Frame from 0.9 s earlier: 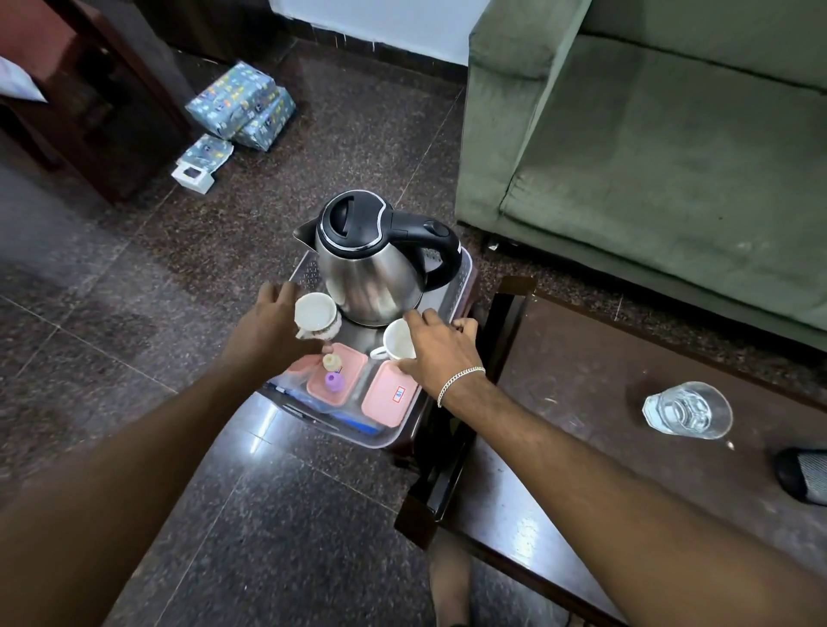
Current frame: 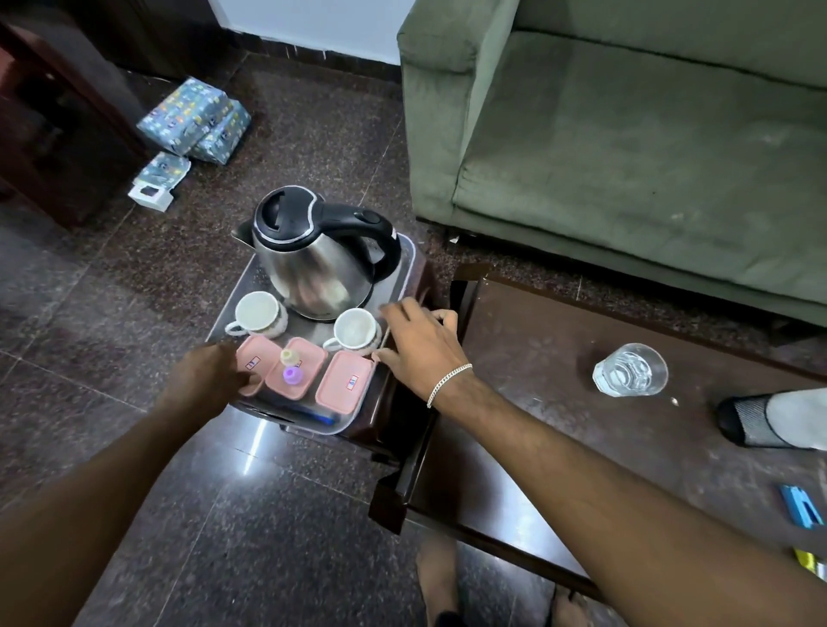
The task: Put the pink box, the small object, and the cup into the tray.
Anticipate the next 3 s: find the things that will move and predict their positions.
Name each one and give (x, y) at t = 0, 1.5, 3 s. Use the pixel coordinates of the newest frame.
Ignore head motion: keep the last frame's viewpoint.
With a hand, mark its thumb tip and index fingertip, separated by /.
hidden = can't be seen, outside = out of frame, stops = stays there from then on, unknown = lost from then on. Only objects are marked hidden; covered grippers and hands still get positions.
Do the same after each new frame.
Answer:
blue clip: (801, 505) outside (330, 368)
yellow and black clips: (811, 564) outside (426, 372)
left hand: (251, 380)/(227, 378) (791, 519)/outside (337, 371)/(328, 340)
right hand: (376, 351)/(382, 312) (819, 582)/outside (411, 383)/(418, 350)

